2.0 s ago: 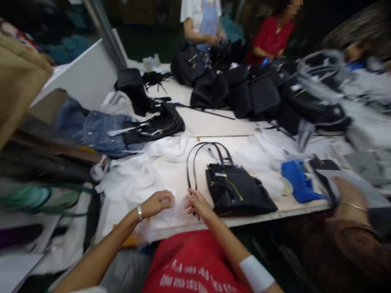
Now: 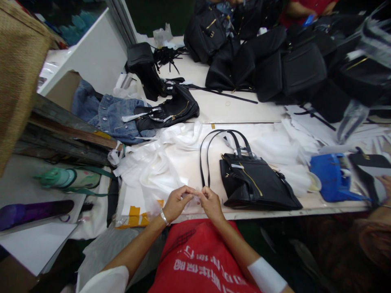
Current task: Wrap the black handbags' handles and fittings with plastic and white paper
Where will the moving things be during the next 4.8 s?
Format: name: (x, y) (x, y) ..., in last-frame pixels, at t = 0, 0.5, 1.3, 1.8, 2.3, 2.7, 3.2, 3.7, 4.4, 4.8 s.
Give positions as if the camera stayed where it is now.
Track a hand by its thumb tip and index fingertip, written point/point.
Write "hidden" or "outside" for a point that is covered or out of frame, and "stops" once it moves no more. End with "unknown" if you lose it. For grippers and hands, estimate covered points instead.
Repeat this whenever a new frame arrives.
long clear plastic sleeve: (195, 200) (194, 201) (196, 202) (194, 204) (198, 203) (195, 203) (196, 204) (195, 203) (186, 201) (185, 199)
left hand: (193, 195)/(196, 195) (191, 195)/(193, 196) (191, 197)/(193, 198) (191, 201)/(195, 201) (191, 202)/(196, 201) (191, 202)/(194, 202) (191, 203)/(195, 204) (187, 202)/(189, 203) (180, 198)/(181, 199) (182, 196)/(184, 196)
right hand: (198, 192)/(202, 198) (200, 195)/(201, 199) (208, 194)/(206, 200) (201, 197)/(202, 201) (202, 199)/(201, 201) (203, 201)/(202, 202) (200, 203)/(200, 203) (208, 197)/(208, 197) (200, 190)/(201, 190) (198, 187)/(199, 187)

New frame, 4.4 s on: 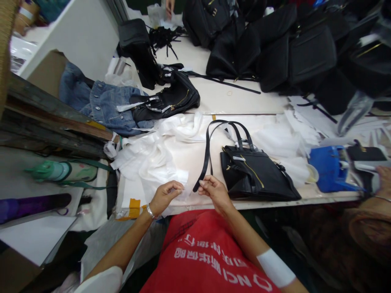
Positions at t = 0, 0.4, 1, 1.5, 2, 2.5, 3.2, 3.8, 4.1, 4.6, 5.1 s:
black handbag with gold zipper: (255, 174) (255, 173) (259, 172) (261, 169) (263, 166) stops
long clear plastic sleeve: (188, 194) (187, 192) (193, 189) (196, 186) (198, 184) (203, 183) (201, 185) (203, 181) (203, 180) (202, 181) (196, 181)
left hand: (181, 190)/(183, 192) (184, 188)/(186, 188) (189, 185)/(192, 185) (192, 181)/(194, 183) (194, 180)/(197, 181) (201, 176)/(202, 179) (202, 194)/(203, 196) (202, 181)/(202, 184) (202, 178)/(202, 180) (200, 177)/(200, 178) (194, 176)/(193, 178)
right hand: (202, 182)/(203, 182) (200, 180)/(201, 180) (200, 178)/(202, 180) (201, 178)/(202, 179) (205, 172)/(202, 172) (208, 176)/(207, 177) (212, 168)/(212, 170) (214, 168)/(215, 169) (211, 170)/(212, 174) (208, 167)/(207, 170) (208, 170)/(208, 172)

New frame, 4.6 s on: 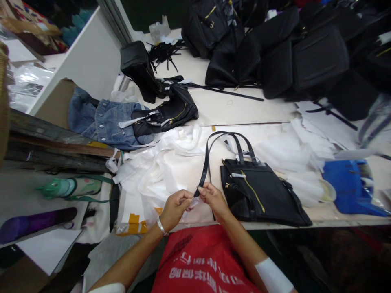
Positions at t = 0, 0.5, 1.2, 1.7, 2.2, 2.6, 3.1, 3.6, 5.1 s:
black handbag with gold zipper: (260, 191) (260, 191) (264, 191) (269, 189) (279, 188) (279, 193) (265, 193) (259, 191) (256, 197)
long clear plastic sleeve: (194, 204) (190, 203) (203, 194) (209, 185) (220, 177) (219, 182) (189, 190) (190, 202) (186, 207)
left hand: (192, 200)/(193, 200) (186, 198)/(186, 200) (201, 190)/(203, 193) (206, 180)/(207, 182) (218, 173)/(219, 175) (218, 178)/(219, 179) (188, 184)/(188, 184) (186, 196)/(184, 199) (185, 199)/(185, 202)
right hand: (201, 188)/(201, 190) (202, 191)/(204, 192) (218, 178)/(216, 180) (222, 177)/(222, 179) (238, 175)/(236, 172) (226, 180)/(224, 178) (205, 181)/(205, 184) (201, 186)/(202, 184) (200, 196)/(204, 198)

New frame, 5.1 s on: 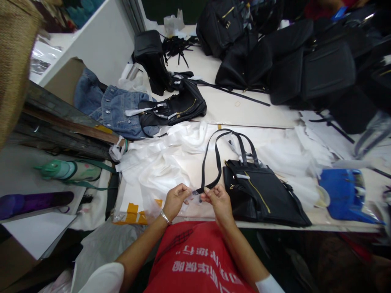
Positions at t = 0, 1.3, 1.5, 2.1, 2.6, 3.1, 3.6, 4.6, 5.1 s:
black handbag with gold zipper: (263, 193) (263, 193) (262, 193) (263, 193) (263, 192) (263, 192) (263, 190) (266, 200) (272, 205)
long clear plastic sleeve: (192, 199) (198, 206) (199, 206) (200, 202) (199, 203) (195, 200) (196, 198) (192, 197) (224, 226)
left hand: (191, 191)/(190, 194) (200, 197)/(199, 199) (199, 195)/(199, 192) (198, 194)/(200, 189) (197, 191)/(198, 190) (197, 181)/(197, 179) (207, 179)/(204, 181) (174, 158)/(171, 147) (172, 148)/(166, 142)
right hand: (206, 189)/(210, 191) (207, 199)/(210, 206) (207, 203)/(210, 209) (206, 195)/(207, 196) (203, 195)/(205, 195) (203, 194)/(205, 194) (205, 191)/(207, 193) (217, 200)/(215, 190) unknown

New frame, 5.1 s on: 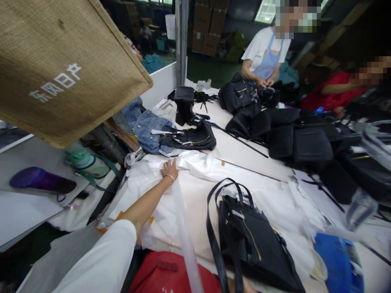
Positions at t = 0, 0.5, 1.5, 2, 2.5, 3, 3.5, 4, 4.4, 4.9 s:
black handbag with gold zipper: (260, 235) (266, 241) outside outside outside (301, 291) outside outside outside hidden
long clear plastic sleeve: (217, 247) outside outside outside outside (229, 292) outside outside outside hidden
left hand: (181, 169)/(177, 162) (189, 169)/(181, 160) outside outside outside (231, 291)/(226, 290) outside outside outside outside

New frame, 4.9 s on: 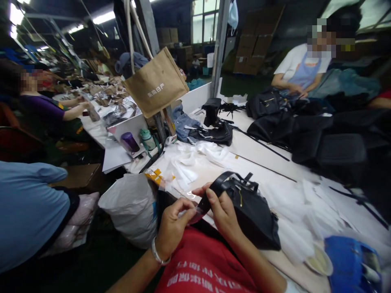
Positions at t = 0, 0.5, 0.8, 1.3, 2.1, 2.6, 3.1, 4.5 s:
black handbag with gold zipper: (250, 212) (249, 218) (247, 217) (245, 216) (251, 212) (255, 209) (259, 211) (249, 212)
long clear plastic sleeve: (194, 215) (196, 209) (194, 207) (185, 215) (182, 229) (183, 222) (181, 226) (185, 224)
left hand: (194, 207)/(195, 209) (194, 207)/(193, 209) (193, 205)/(191, 207) (193, 200)/(192, 203) (203, 208)/(202, 206) (193, 195)/(195, 195) (190, 218)/(187, 223) (191, 214)/(194, 215)
right hand: (213, 193)/(206, 189) (212, 198)/(205, 193) (209, 195)/(203, 191) (198, 203)/(197, 191) (202, 202)/(203, 202) (204, 216)/(202, 207) (195, 203)/(194, 199) (204, 217)/(202, 208)

